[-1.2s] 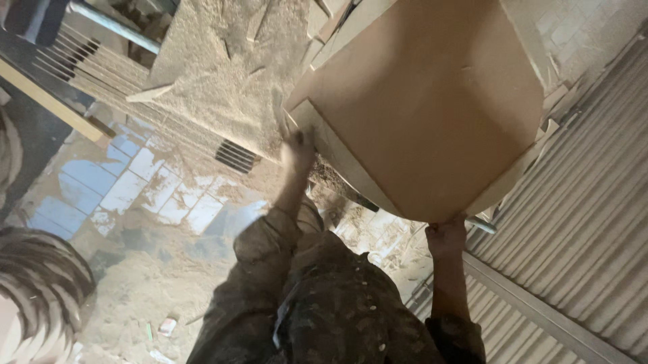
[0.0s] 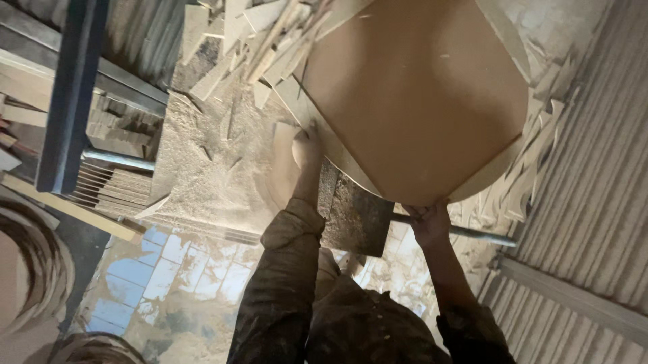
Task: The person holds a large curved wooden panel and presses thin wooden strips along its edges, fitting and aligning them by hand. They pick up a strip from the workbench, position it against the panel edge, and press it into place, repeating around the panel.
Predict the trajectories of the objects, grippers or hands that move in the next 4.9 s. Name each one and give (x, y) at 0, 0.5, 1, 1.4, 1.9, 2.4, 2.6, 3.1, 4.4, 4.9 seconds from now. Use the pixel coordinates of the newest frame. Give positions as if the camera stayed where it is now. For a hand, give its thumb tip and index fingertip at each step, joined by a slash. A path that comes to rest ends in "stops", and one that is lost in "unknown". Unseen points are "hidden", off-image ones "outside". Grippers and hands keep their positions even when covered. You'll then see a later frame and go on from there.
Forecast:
round wooden panel with edge strips: (413, 85) (409, 107) (404, 133) (406, 132) (404, 130) (410, 100) (407, 113) (407, 129) (401, 134) (400, 141)
left hand: (314, 111)/(313, 130) (310, 140)/(316, 157) (300, 157)/(303, 171) (322, 182)/(321, 189) (318, 169)/(319, 174) (321, 120)/(321, 133) (319, 145)/(320, 154) (320, 163)/(315, 163) (308, 129)/(307, 145) (306, 125)/(304, 140)
right hand: (445, 189)/(421, 187) (452, 204)/(430, 204) (457, 225)/(451, 225) (453, 224)/(438, 228) (423, 248)/(421, 224) (428, 207)/(431, 197) (442, 215)/(427, 212) (408, 235)/(402, 229) (404, 234)/(381, 236) (408, 244)/(394, 242)

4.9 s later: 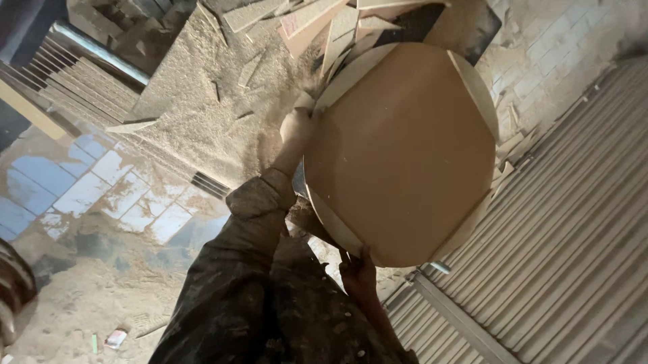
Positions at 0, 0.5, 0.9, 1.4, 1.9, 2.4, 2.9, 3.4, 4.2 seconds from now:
round wooden panel with edge strips: (401, 154) (408, 189) (383, 237) (203, 253) outside outside outside stops
left hand: (325, 103)/(313, 115) (332, 150)/(319, 162) (263, 248)/(267, 256) outside/(136, 359) outside outside outside outside outside
right hand: (368, 244)/(355, 238) (404, 264)/(399, 256) (415, 277)/(404, 263) (302, 285)/(287, 269) outside outside outside/(4, 228) (70, 177)/(109, 156) (117, 169)/(142, 142)

